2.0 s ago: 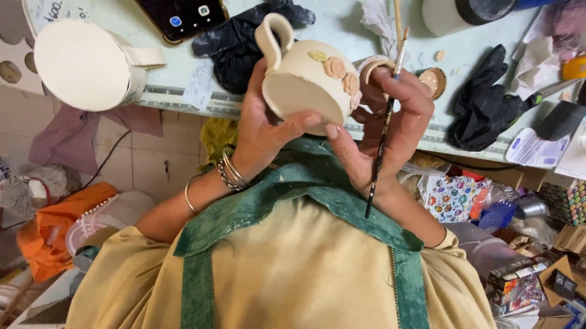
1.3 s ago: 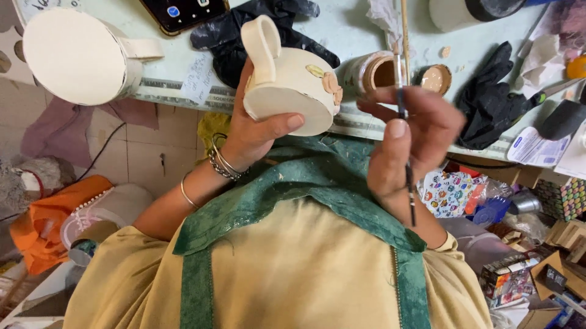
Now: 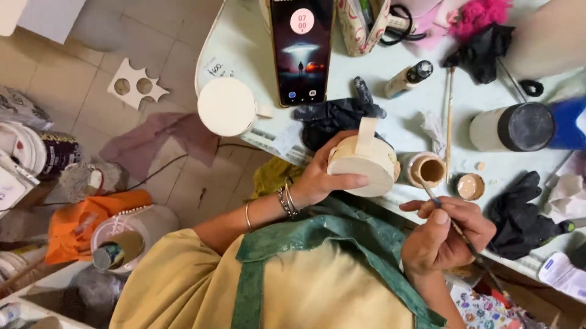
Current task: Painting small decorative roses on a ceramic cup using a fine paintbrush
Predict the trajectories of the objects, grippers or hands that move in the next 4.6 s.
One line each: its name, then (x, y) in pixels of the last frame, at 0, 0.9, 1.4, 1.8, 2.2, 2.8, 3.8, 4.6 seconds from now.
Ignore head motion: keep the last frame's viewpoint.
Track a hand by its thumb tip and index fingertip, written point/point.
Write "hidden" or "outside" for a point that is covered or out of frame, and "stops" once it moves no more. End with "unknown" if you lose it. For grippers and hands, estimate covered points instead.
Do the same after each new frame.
cream ceramic cup with roses: (363, 164) (369, 172) stops
fine paintbrush with black handle: (465, 239) (482, 277) (479, 269) (465, 256) (467, 263) (459, 263) (466, 265) (471, 263)
left hand: (361, 185)/(361, 142) (366, 192)/(374, 150) (366, 193)/(374, 151) (365, 191)/(376, 151) (365, 191)/(376, 149) (372, 196)/(380, 148) (370, 195)/(374, 152) (369, 198)/(376, 154)
right hand: (441, 211)/(433, 212) (435, 226)/(429, 230) (446, 229)/(435, 225) (454, 233)/(454, 216) (451, 233)/(451, 217) (443, 227)/(449, 218) (429, 222)/(423, 221) (432, 221)/(432, 223)

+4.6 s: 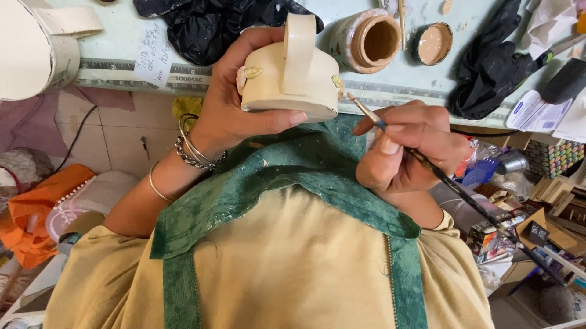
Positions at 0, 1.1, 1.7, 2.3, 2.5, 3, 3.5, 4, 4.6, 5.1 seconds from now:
cream ceramic cup with roses: (290, 80) (290, 79) (290, 79) (287, 75) (288, 72) stops
fine paintbrush with black handle: (451, 183) (457, 185) (445, 184) (443, 194) (440, 193) (432, 173) (429, 173) (433, 175) (442, 181) (457, 171)
left hand: (297, 119)/(287, 40) (299, 121)/(289, 42) (299, 118)/(287, 41) (296, 112)/(283, 34) (286, 90)/(281, 29) (281, 71)/(293, 33) (282, 72)/(294, 34) (281, 72)/(293, 32) (282, 74)/(289, 29) (288, 82)/(284, 26)
right hand: (389, 135)/(390, 132) (390, 129)/(391, 125) (378, 129)/(383, 128) (382, 135)/(384, 132) (392, 143)/(390, 139) (385, 121)/(383, 121) (380, 118)/(378, 115) (383, 120)/(383, 118) (380, 124)/(378, 123) (384, 120)/(380, 117)

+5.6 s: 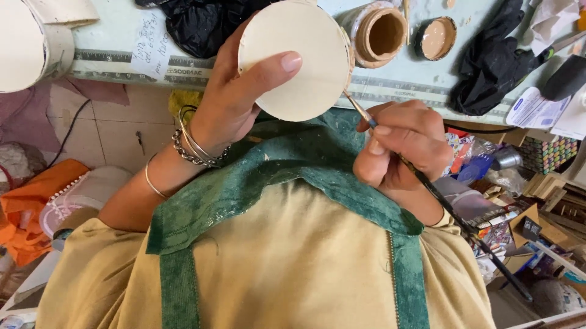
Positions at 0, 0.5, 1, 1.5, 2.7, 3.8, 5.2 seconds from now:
cream ceramic cup with roses: (296, 60) (296, 62) (296, 45) (292, 43) (284, 40) (288, 33) (298, 46)
fine paintbrush with black handle: (434, 192) (433, 192) (500, 119) (479, 115) (429, 157) (437, 163) (467, 179)
left hand: (289, 65)/(298, 17) (287, 65)/(296, 16) (272, 52)/(293, 12) (277, 59)/(296, 24) (272, 62)/(289, 16) (278, 66)/(282, 1) (288, 87)/(282, 3)
right hand: (379, 135)/(377, 132) (378, 134)/(381, 132) (451, 79)/(442, 80) (441, 79)/(436, 78) (375, 114)/(377, 108) (376, 115)/(375, 115) (384, 118)/(378, 120)

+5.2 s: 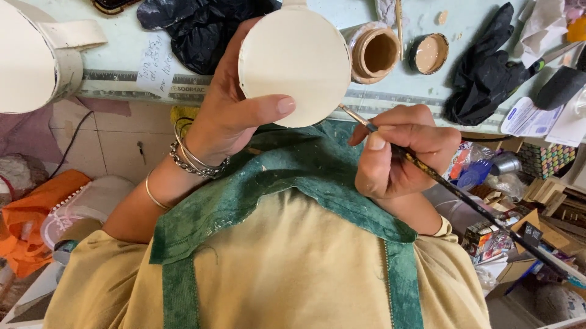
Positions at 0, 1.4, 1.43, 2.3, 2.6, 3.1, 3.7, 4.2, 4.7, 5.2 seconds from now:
cream ceramic cup with roses: (295, 68) (296, 70) (296, 70) (291, 81) (294, 77) (319, 91) (311, 91) (304, 86) stops
fine paintbrush with black handle: (458, 192) (467, 164) (467, 163) (483, 119) (474, 115) (446, 149) (424, 165) (434, 182) (430, 188) (431, 189)
left hand: (286, 106)/(279, 28) (288, 108)/(282, 29) (288, 108)/(282, 29) (285, 115)/(278, 34) (287, 114)/(265, 32) (305, 122)/(273, 28) (312, 97)/(292, 70) (311, 99)/(280, 68) (307, 93)/(284, 66) (308, 94)/(284, 68)
right hand: (377, 135)/(373, 136) (388, 118)/(383, 145) (389, 117)/(382, 146) (436, 77)/(429, 74) (427, 74)/(420, 67) (434, 133)/(444, 118) (405, 141)/(408, 127) (389, 147)/(383, 140) (382, 148)/(372, 141) (379, 149)/(371, 144)

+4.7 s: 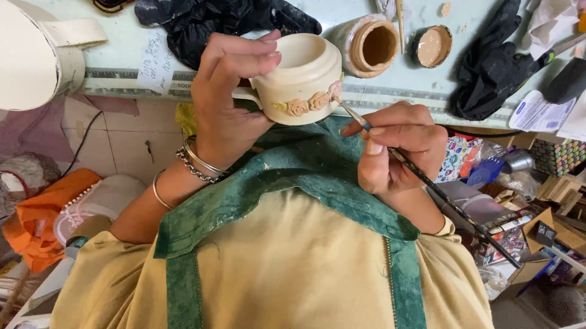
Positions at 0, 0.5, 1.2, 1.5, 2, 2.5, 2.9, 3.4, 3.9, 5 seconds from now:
fine paintbrush with black handle: (426, 181) (426, 182) (427, 184) (458, 181) (462, 155) (460, 155) (459, 156) (443, 173) (501, 137) (479, 131)
right hand: (376, 141)/(367, 135) (373, 142)/(366, 137) (372, 139)/(364, 135) (381, 128)/(373, 128) (393, 116)/(382, 111) (395, 113)/(382, 112) (390, 114)/(381, 113) (382, 136)/(380, 128) (477, 95)/(490, 81) (441, 117)/(445, 112)

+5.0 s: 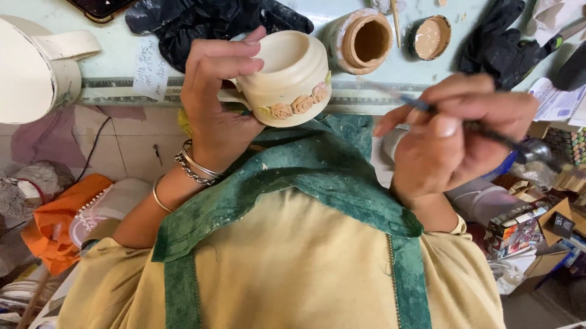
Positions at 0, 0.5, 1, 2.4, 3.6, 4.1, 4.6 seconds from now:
fine paintbrush with black handle: (472, 125) (451, 145) (452, 154) (456, 147) (456, 157) (435, 139) (429, 140)
left hand: (291, 84)/(256, 63) (290, 91)/(250, 63) (291, 93)/(250, 63) (289, 87)/(253, 67) (264, 82)/(260, 80) (273, 95)/(274, 97) (278, 94)/(277, 96)
right hand: (433, 112)/(436, 107) (396, 123)/(385, 124) (395, 129)/(386, 125) (391, 115)/(381, 119) (396, 125)/(388, 126) (393, 117)/(382, 124) (382, 118)/(379, 121)

